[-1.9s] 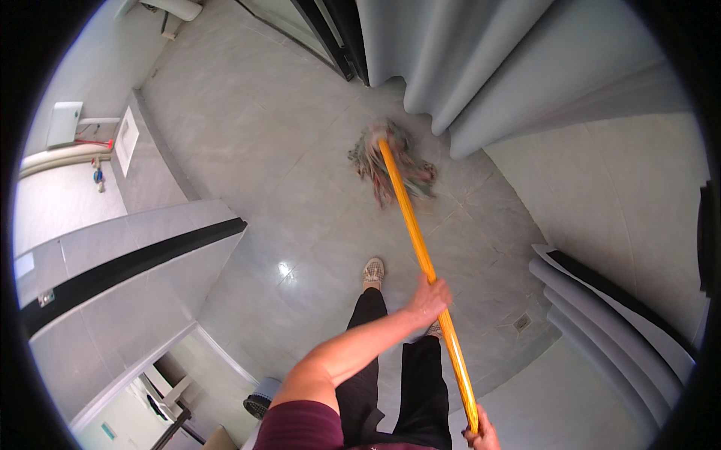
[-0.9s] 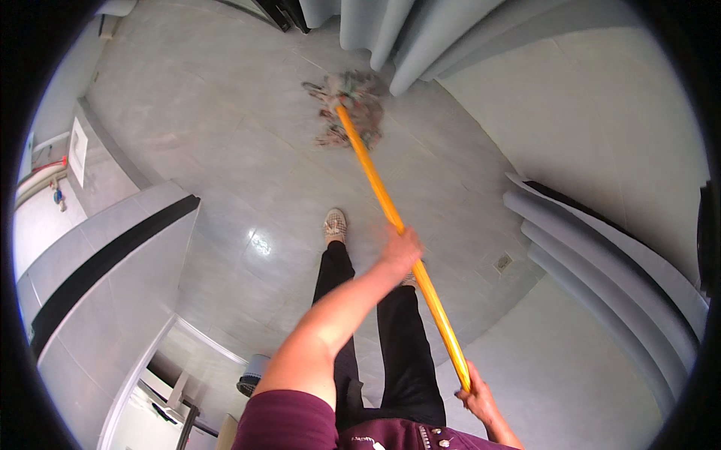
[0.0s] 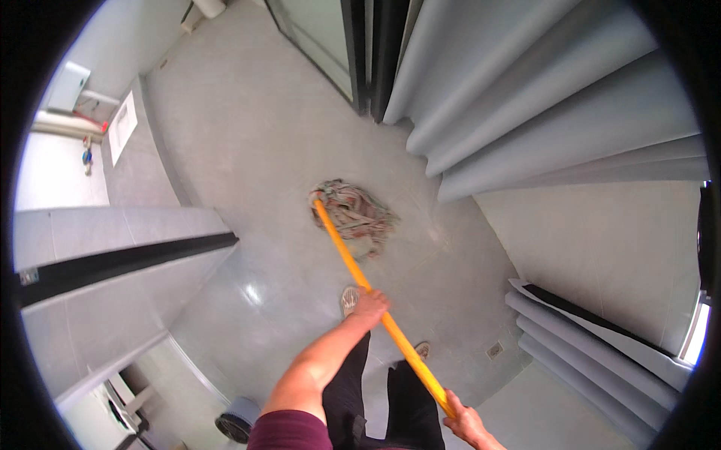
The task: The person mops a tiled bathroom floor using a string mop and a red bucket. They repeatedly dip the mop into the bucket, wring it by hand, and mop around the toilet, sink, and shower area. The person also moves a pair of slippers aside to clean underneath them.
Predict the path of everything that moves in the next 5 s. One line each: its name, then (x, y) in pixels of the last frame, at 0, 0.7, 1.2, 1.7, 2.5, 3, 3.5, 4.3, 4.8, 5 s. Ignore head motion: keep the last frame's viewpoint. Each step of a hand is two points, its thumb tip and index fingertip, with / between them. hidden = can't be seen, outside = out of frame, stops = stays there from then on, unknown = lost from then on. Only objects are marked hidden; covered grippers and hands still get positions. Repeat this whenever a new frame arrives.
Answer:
string mop with orange handle: (374, 298) (412, 211) (446, 258) (419, 239) (290, 196) (219, 163) (198, 123) (216, 60) (199, 44) (226, 52)
left hand: (382, 314)/(384, 311) (428, 248)/(430, 244) (461, 302)/(461, 301) (436, 275)/(436, 269) (320, 217)/(319, 209) (226, 168)/(223, 157) (206, 212)/(197, 205) (176, 187)/(175, 188) (164, 136)/(162, 135) (175, 105)/(174, 102)
right hand: (447, 426)/(452, 394) (488, 400)/(498, 364) (530, 423)/(532, 386) (538, 396)/(536, 354) (419, 289)/(404, 246) (245, 198)/(254, 185) (236, 144)/(242, 129) (240, 66)/(251, 63) (222, 51)/(228, 47) (261, 53)/(274, 49)

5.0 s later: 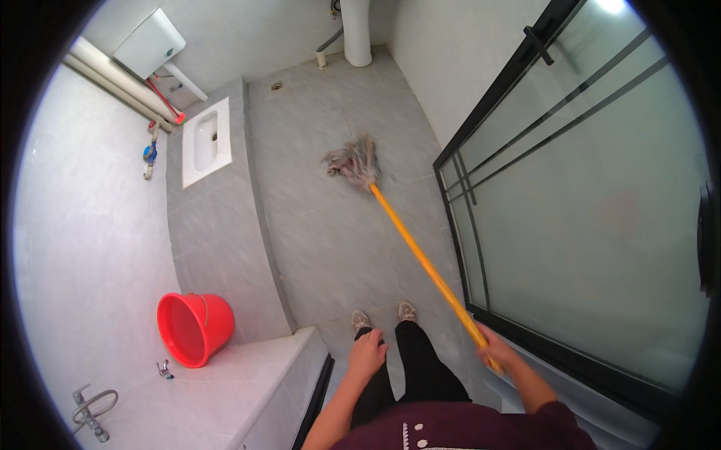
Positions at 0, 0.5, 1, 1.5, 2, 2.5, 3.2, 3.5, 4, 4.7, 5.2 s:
string mop with orange handle: (424, 259) (442, 305) (432, 191) (407, 97) (416, 171) (376, 106) (368, 101) (364, 87) (331, 54) (353, 61) (404, 93)
left hand: (388, 347)/(382, 336) (357, 332)/(352, 318) (312, 308)/(304, 296) (357, 223)/(349, 209) (348, 192)/(343, 180) (289, 141)/(286, 133) (382, 119)/(392, 110) (379, 107)/(385, 102) (339, 70)/(341, 64) (368, 73)/(371, 68) (405, 112)/(409, 109)
right hand: (477, 356)/(476, 326) (465, 408)/(472, 383) (444, 254)/(445, 232) (427, 142)/(424, 122) (508, 257)/(496, 225) (429, 143)/(424, 133) (423, 108)/(424, 108) (393, 78)/(402, 84) (363, 27)/(364, 35) (420, 63)/(416, 61) (400, 100)/(417, 103)

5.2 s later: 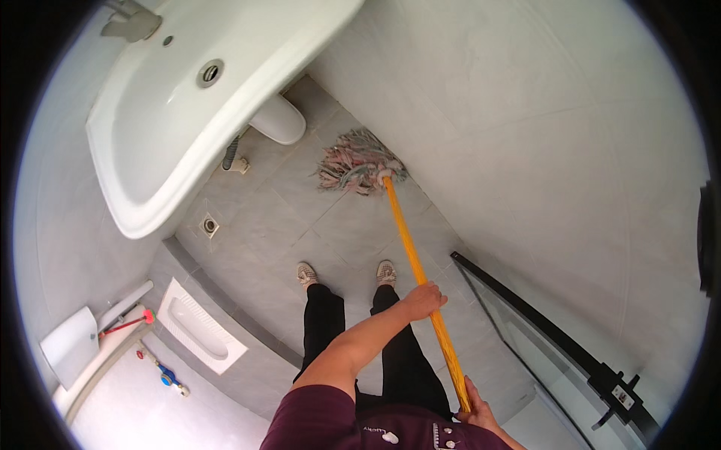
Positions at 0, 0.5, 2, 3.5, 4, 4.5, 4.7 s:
string mop with orange handle: (419, 276) (367, 205) (374, 229) (321, 234) (421, 296) (363, 300) (314, 295)
left hand: (430, 305)/(434, 302) (365, 195)/(366, 193) (385, 250)/(385, 251) (335, 247)/(337, 244) (452, 319)/(452, 318) (391, 312)/(390, 309) (340, 306)/(340, 302)
right hand: (458, 415)/(466, 377) (412, 301)/(411, 262) (437, 349)/(438, 315) (413, 328)/(401, 295) (536, 388)/(520, 367) (481, 371)/(458, 343) (423, 364)/(399, 335)

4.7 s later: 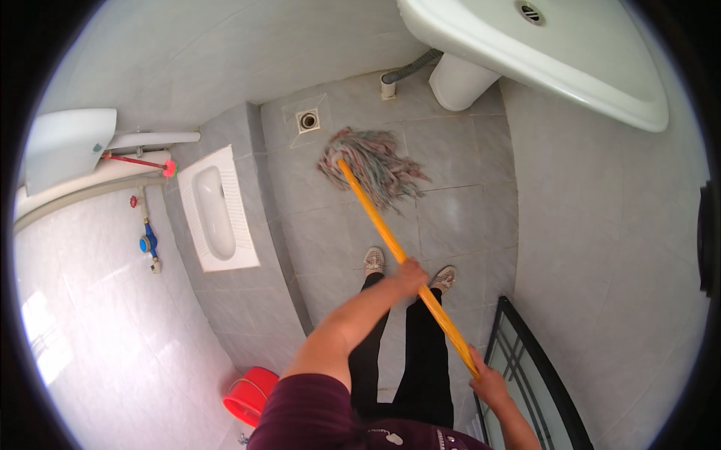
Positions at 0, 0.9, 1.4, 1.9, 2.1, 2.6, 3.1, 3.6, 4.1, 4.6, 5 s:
string mop with orange handle: (403, 260) (433, 302) (447, 345) (357, 301) (355, 282) (384, 337) (302, 388) (272, 424) (271, 429) (273, 430) (291, 425)
left hand: (415, 285)/(416, 281) (449, 346)/(449, 343) (472, 372)/(473, 368) (363, 293)/(363, 292) (380, 292)/(380, 293) (430, 372)/(427, 373) (357, 408)/(355, 406) (294, 426)/(293, 424) (276, 421)/(269, 417) (267, 417)/(270, 413) (283, 407)/(287, 411)
right hand: (474, 383)/(473, 345) (496, 425)/(501, 398) (524, 435)/(520, 409) (416, 390)/(413, 358) (436, 392)/(432, 364) (517, 427)/(513, 405) (486, 387)/(460, 375) (356, 423)/(335, 412) (307, 448)/(294, 434) (296, 449)/(291, 444) (344, 436)/(332, 429)

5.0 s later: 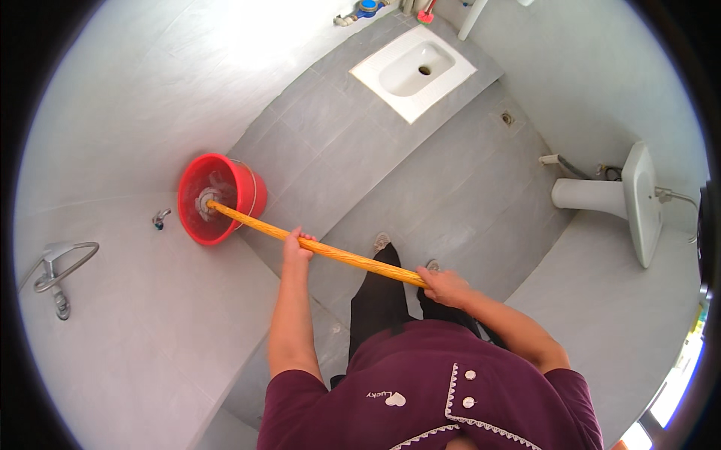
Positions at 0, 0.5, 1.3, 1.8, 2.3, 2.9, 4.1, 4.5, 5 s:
string mop with orange handle: (312, 245) (293, 265) (334, 226) (415, 272) (373, 300) (367, 301) (471, 201) (456, 198) (509, 141)
left hand: (296, 225)/(296, 233) (283, 242)/(279, 248) (338, 206)/(332, 212) (387, 244)/(398, 250) (348, 281)/(360, 285) (338, 271)/(336, 272) (328, 357)/(321, 352) (296, 352)/(294, 348) (362, 293)/(356, 286)
right hand: (424, 290)/(421, 272) (411, 316)/(408, 295) (429, 317)/(431, 297) (487, 342)/(478, 312) (458, 350)/(442, 322) (434, 347)/(416, 329) (463, 265)/(472, 236) (443, 254)/(451, 229) (512, 182)/(507, 166)

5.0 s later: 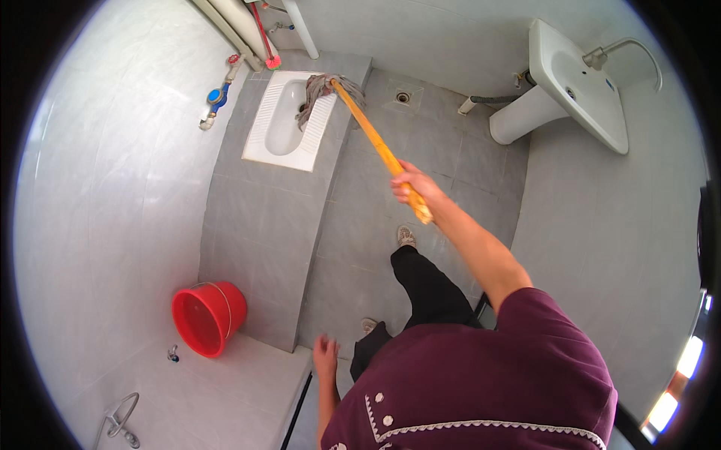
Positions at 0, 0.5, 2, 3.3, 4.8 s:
string mop with orange handle: (377, 143) (435, 185) (421, 133) (290, 185) (364, 156)
left hand: (333, 339)/(328, 334) (421, 192)/(434, 171) (417, 135)/(419, 133) (293, 197)/(294, 195) (389, 168)/(389, 166)
right hand: (397, 183)/(396, 163) (501, 255)/(485, 230) (446, 208)/(454, 189) (368, 197)/(351, 176) (502, 214)/(494, 197)

